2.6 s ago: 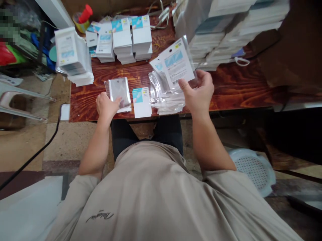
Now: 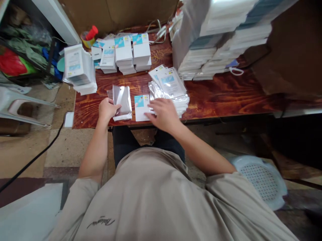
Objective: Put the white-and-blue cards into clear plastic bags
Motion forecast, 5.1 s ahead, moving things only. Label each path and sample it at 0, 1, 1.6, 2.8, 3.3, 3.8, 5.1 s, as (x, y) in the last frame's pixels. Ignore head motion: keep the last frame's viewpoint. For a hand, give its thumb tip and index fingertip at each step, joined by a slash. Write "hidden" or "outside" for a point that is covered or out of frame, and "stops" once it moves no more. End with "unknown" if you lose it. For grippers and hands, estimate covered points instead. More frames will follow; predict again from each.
white-and-blue card: (143, 108) (144, 106) (127, 105) hidden hidden hidden hidden
clear plastic bag: (121, 101) (114, 92) (128, 105) hidden hidden hidden hidden
stack of bagged cards: (170, 92) (170, 92) (170, 92) (163, 93) (159, 96) (156, 90) (177, 88)
left hand: (120, 106)/(114, 104) (121, 98)/(120, 104) (138, 116)/(138, 117) unknown
right hand: (149, 111)/(151, 103) (155, 107)/(154, 111) (136, 118)/(143, 112) (160, 89)/(163, 88) (156, 92)/(156, 93) (162, 96)/(163, 73) (178, 97)/(177, 78)

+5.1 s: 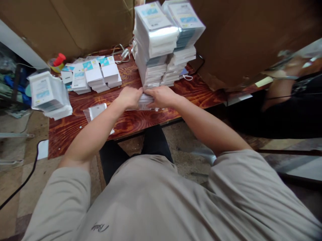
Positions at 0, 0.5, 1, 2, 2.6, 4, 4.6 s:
stack of bagged cards: (146, 100) (133, 80) (125, 92) (125, 100) (125, 96) (131, 106) (126, 107)
left hand: (145, 109)/(145, 97) (137, 101)/(127, 87) (94, 91)/(110, 80) (103, 94)/(114, 90) (87, 97)/(95, 90) (135, 114)/(129, 91) (129, 111)/(129, 93)
right hand: (149, 107)/(145, 92) (133, 98)/(138, 87) (121, 101)/(125, 86) (124, 113)/(126, 96) (129, 107)/(130, 92) (154, 88)/(145, 80) (133, 98)/(130, 86)

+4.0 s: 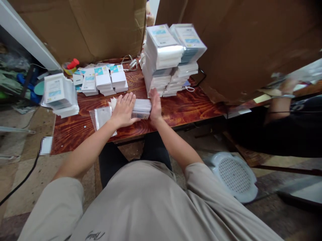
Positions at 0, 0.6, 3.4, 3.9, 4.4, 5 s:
stack of bagged cards: (135, 108) (130, 109) (136, 104) (136, 102) (128, 111) (133, 108)
left hand: (138, 117)/(134, 94) (132, 114)/(134, 97) unknown
right hand: (158, 93)/(150, 86) (139, 101)/(135, 90) (130, 117)/(132, 107) (130, 113)/(134, 101) (129, 116)/(130, 104) (159, 94)/(148, 90)

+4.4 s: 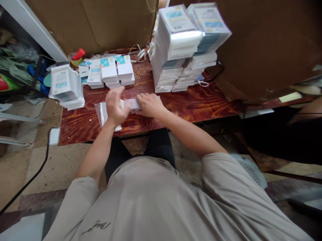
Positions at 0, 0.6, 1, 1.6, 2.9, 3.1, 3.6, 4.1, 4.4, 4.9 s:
stack of bagged cards: (134, 106) (139, 103) (139, 103) (141, 102) (142, 103) (142, 103) (143, 101) (147, 101) (139, 103) (156, 105)
thin rubber band: hidden hidden (137, 85) hidden (163, 95) (161, 96) (155, 100) (149, 103) (146, 98) (151, 96)
left hand: (124, 92)/(122, 85) (137, 108)/(136, 94) (139, 107)/(135, 101) (143, 107)/(144, 93) (145, 108)/(144, 96) (144, 108)/(143, 100) (145, 107)/(143, 97) (146, 101)/(141, 96) (137, 97)/(136, 96) (142, 83)/(144, 85)
right hand: (135, 111)/(136, 99) (170, 88)/(157, 84) (140, 87)/(139, 85) unknown

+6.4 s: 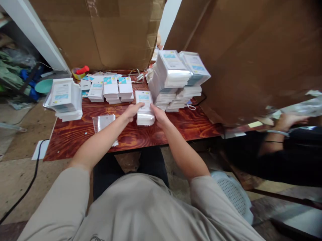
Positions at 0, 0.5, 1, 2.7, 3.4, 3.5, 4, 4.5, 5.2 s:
stack of bagged cards: (145, 108) (144, 103) (144, 97) stops
bundle of empty clear plastic bags: hidden hidden hidden (157, 76) (161, 76) (161, 75) (179, 42) (123, 50) (101, 127)
right hand: (149, 103)/(146, 107) (155, 131)/(155, 129) (146, 112)/(143, 115) (166, 74)/(167, 69) (168, 73)/(170, 71) (168, 71)/(168, 69) (171, 34)/(178, 33) (121, 50)/(123, 45) (105, 141)/(110, 125)

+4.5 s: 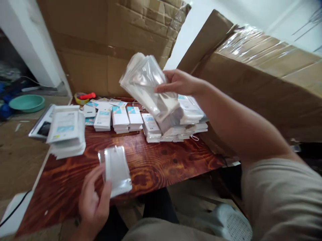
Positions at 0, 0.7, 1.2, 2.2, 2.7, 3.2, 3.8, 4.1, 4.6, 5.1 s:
bundle of empty clear plastic bags: (152, 91) (117, 170) (101, 188) (122, 169) (138, 186) (149, 185) (150, 181) (153, 178) (153, 179) (150, 178)
left hand: (111, 182)/(106, 166) (120, 183)/(113, 171) (101, 194)/(97, 194) (112, 173)/(113, 168) (129, 180)/(127, 176) (138, 178)/(135, 166) (149, 171)/(142, 165) (150, 173)/(142, 165) (155, 176)/(143, 165) unknown
right hand: (153, 93)/(153, 87) (129, 198)/(131, 169) (139, 188)/(136, 179) (135, 174)/(135, 171) (140, 188)/(134, 180) unknown

